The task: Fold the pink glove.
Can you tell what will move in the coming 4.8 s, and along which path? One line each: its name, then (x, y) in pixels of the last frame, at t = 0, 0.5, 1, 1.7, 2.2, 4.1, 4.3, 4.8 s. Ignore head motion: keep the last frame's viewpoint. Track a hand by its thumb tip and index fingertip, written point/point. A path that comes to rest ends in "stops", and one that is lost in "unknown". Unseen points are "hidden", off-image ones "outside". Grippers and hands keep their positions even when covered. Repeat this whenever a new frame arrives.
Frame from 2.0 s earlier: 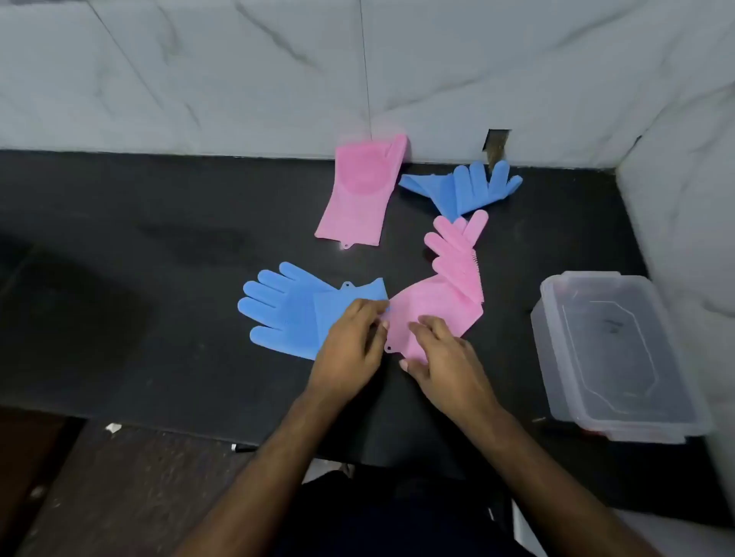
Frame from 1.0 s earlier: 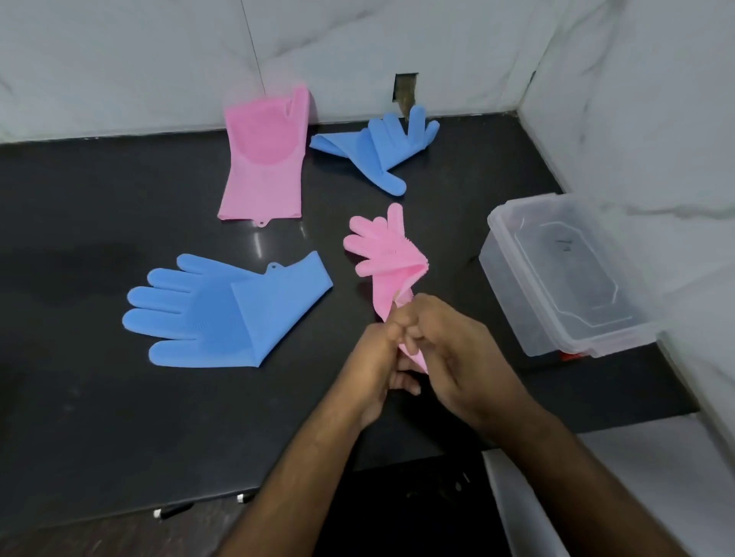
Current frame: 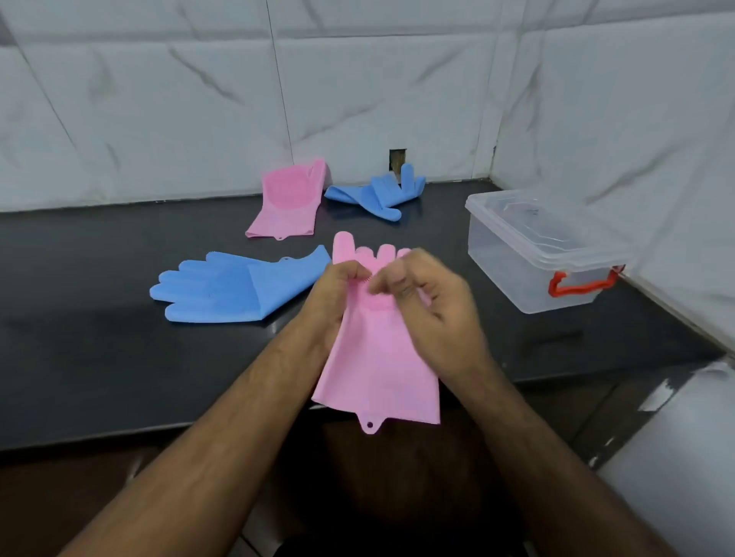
pink silicone glove: (377, 339) (404, 334) (404, 332) (406, 338) (405, 335) (366, 355) stops
pink silicone glove: (289, 202) (289, 202) (289, 202) (289, 202) (291, 195) (367, 294) (380, 274) (404, 279)
blue silicone glove: (238, 288) (238, 288) (224, 288) (198, 297) (194, 297) (198, 292) stops
left hand: (373, 282)/(375, 262) (365, 277)/(343, 254) (345, 255)/(333, 250) (321, 239)/(318, 242) (303, 212)/(309, 217) (377, 223)/(378, 222) (365, 225)/(369, 216) (396, 244)/(394, 232)
right hand: (388, 271)/(376, 288) (416, 280)/(421, 257) (406, 250)/(416, 238) (385, 239)/(388, 238) (389, 231)/(392, 232) (350, 218)/(348, 223) (423, 161)/(405, 178) (419, 187)/(396, 206)

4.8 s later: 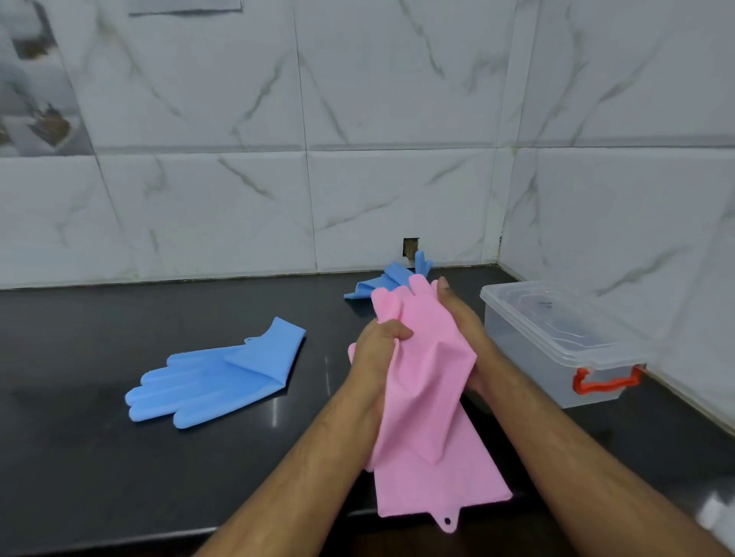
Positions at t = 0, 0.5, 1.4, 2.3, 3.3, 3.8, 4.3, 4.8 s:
pink silicone glove: (448, 465) (448, 465) (448, 465) (448, 465) (448, 465) (373, 454) stops
pink silicone glove: (423, 365) (464, 395) (426, 410) (428, 419) (429, 426) (429, 444) stops
left hand: (419, 336)/(415, 322) (429, 326)/(428, 319) (383, 322)/(386, 327) (355, 291)/(375, 316) (366, 319)/(367, 332) (375, 320)/(366, 335) (372, 331)/(368, 331) (366, 331)/(369, 332)
right hand: (438, 280)/(416, 296) (451, 301)/(445, 313) (418, 318)/(404, 301) (415, 317)/(420, 297) (422, 314)/(422, 298) (421, 323)/(420, 334) (404, 321)/(400, 319) (399, 317)/(395, 325)

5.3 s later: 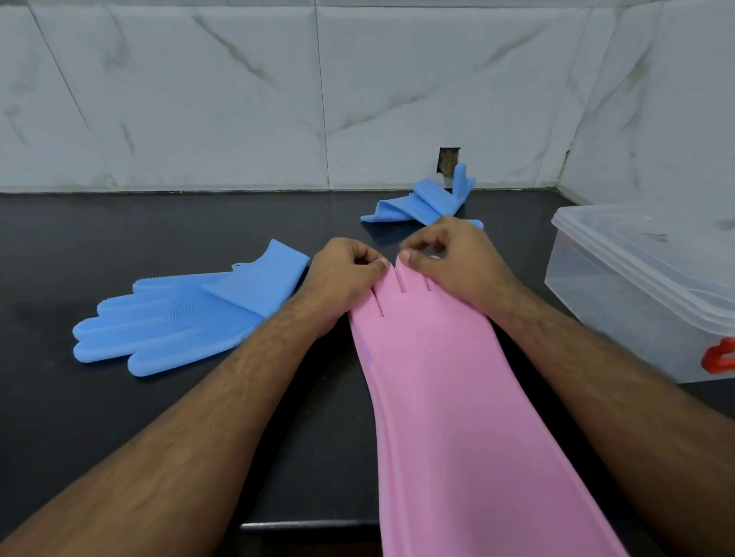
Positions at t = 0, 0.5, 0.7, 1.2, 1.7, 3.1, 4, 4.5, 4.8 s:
pink silicone glove: (382, 419) (387, 425) (380, 429) (380, 480) hidden hidden outside hidden hidden
pink silicone glove: (457, 408) (453, 404) (453, 410) (450, 401) (449, 409) (453, 434) (455, 420) (462, 456) (469, 464)
left hand: (382, 261)/(389, 269) (384, 260)/(389, 267) (386, 261)/(389, 265) (375, 236)/(373, 259) (373, 342)/(351, 324) (412, 476)/(397, 419) (391, 510)/(400, 469) outside/(420, 540) (409, 508)/(415, 443)
right hand: (403, 251)/(400, 247) (456, 255)/(484, 284) (454, 260)/(467, 280) (476, 254)/(477, 265) (513, 363)/(510, 364) (538, 430)/(516, 418) (581, 502)/(561, 466) (553, 500)/(517, 444) (544, 512)/(530, 468)

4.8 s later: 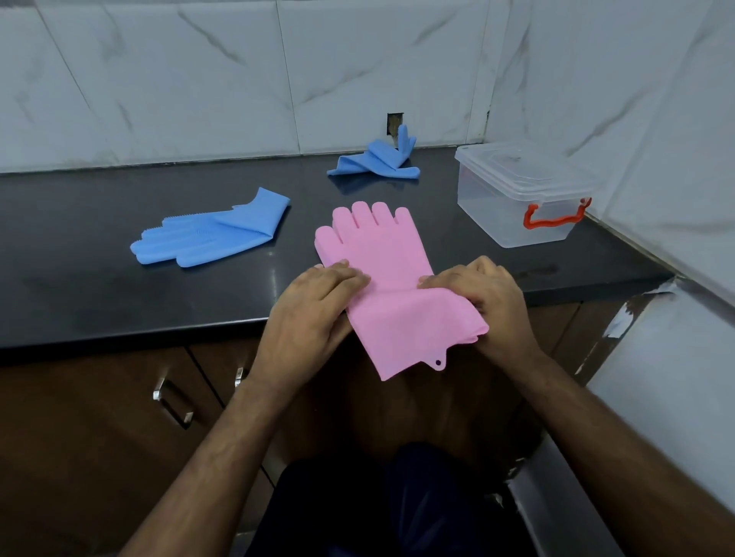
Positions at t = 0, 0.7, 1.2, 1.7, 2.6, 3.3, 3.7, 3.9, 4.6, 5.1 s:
pink silicone glove: (385, 281) (379, 282) (378, 275) (372, 256) (366, 248) (364, 248) (366, 247) (354, 249) (308, 265) (308, 265)
pink silicone glove: (389, 281) (383, 285) (385, 280) (372, 242) (367, 239) (364, 240) (367, 240) (357, 242) (313, 256) (313, 256)
left hand: (357, 304)/(360, 275) (354, 293)/(367, 285) (349, 278)/(351, 292) (341, 246)/(356, 253) (341, 226)/(332, 235) (324, 215)/(317, 236) (347, 228)/(330, 237) (337, 233)/(326, 236) (267, 209)/(267, 229) (385, 210)/(381, 218)
right hand: (429, 299)/(425, 284) (429, 307)/(409, 278) (431, 262)/(416, 263) (421, 224)/(406, 238) (403, 216)/(422, 247) (398, 225)/(406, 232) (399, 224)/(401, 231) (392, 226)/(394, 234) (374, 227)/(373, 239) (434, 232)/(429, 246)

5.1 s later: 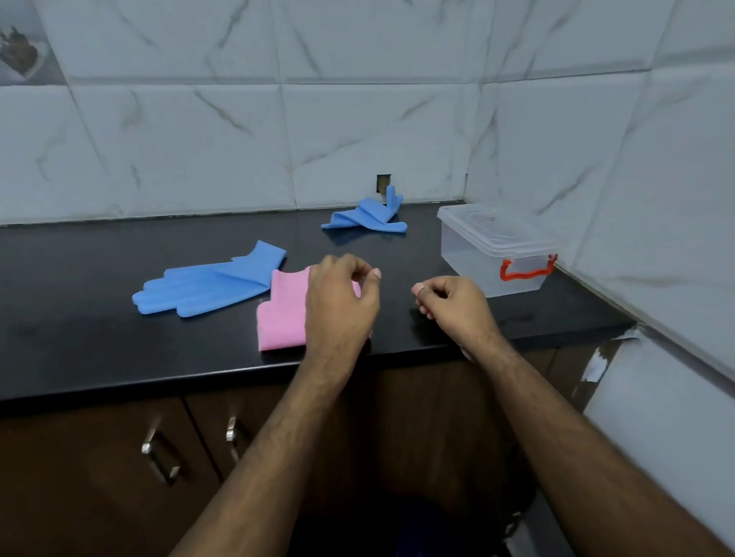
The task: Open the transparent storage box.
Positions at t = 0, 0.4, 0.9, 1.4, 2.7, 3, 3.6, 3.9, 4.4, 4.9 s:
transparent storage box with red handles: (495, 255) (495, 255) (495, 255) (490, 251) (439, 269) (431, 279) (434, 283) (430, 276) stops
transparent plastic lid: (498, 230) (498, 230) (498, 230) (497, 227) (440, 234) (429, 244) (428, 241) (419, 240) (389, 195) (185, 293)
left hand: (374, 265)/(370, 272) (461, 287)/(440, 274) (444, 230)/(408, 235) (432, 198)/(436, 210) (411, 231)/(369, 229) (409, 252)/(352, 242) (385, 230)/(369, 253) (373, 237)/(348, 244) (324, 221)/(299, 195) (96, 294)/(167, 282)
right hand: (419, 284)/(415, 296) (468, 303)/(485, 309) (499, 271)/(535, 264) (498, 265)/(516, 264) (504, 246)/(488, 246) (498, 250)/(483, 240) (515, 245)/(492, 232) (508, 237)/(484, 238) (476, 197)/(473, 188) (235, 311)/(204, 287)

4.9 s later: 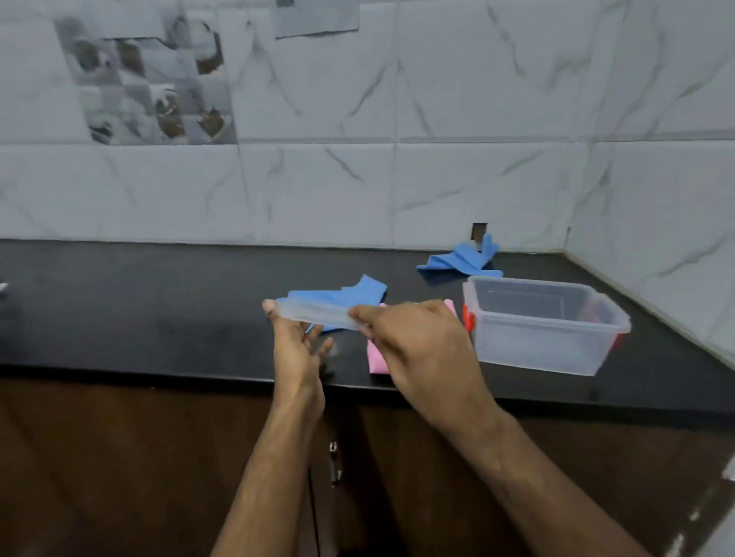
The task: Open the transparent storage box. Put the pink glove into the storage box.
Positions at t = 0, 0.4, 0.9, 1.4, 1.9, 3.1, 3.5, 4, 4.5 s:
pink silicone glove: (377, 358) (377, 358) (377, 358) (377, 358) (377, 358) (401, 345) (421, 335) (534, 291) (541, 285)
pink silicone glove: (377, 351) (377, 351) (377, 351) (377, 351) (377, 351) (400, 335) (418, 316) (514, 268) (518, 273)
transparent plastic lid: (327, 312) (308, 358) (310, 369) (311, 346) stops
left hand: (266, 304)/(306, 302) (229, 344)/(262, 348) (265, 380)/(256, 365) (279, 353)/(266, 342) (340, 352)/(335, 342) (381, 376)/(451, 376) (350, 321)/(419, 316) (500, 249)/(520, 245) (517, 244)/(513, 249)
right hand: (373, 333)/(354, 310) (318, 401)/(298, 388) (326, 402)/(310, 395) (322, 388)/(303, 378) (386, 368)/(375, 356) (449, 325)/(438, 316) (503, 306)/(486, 301) (622, 241)/(594, 254) (581, 266)/(580, 250)

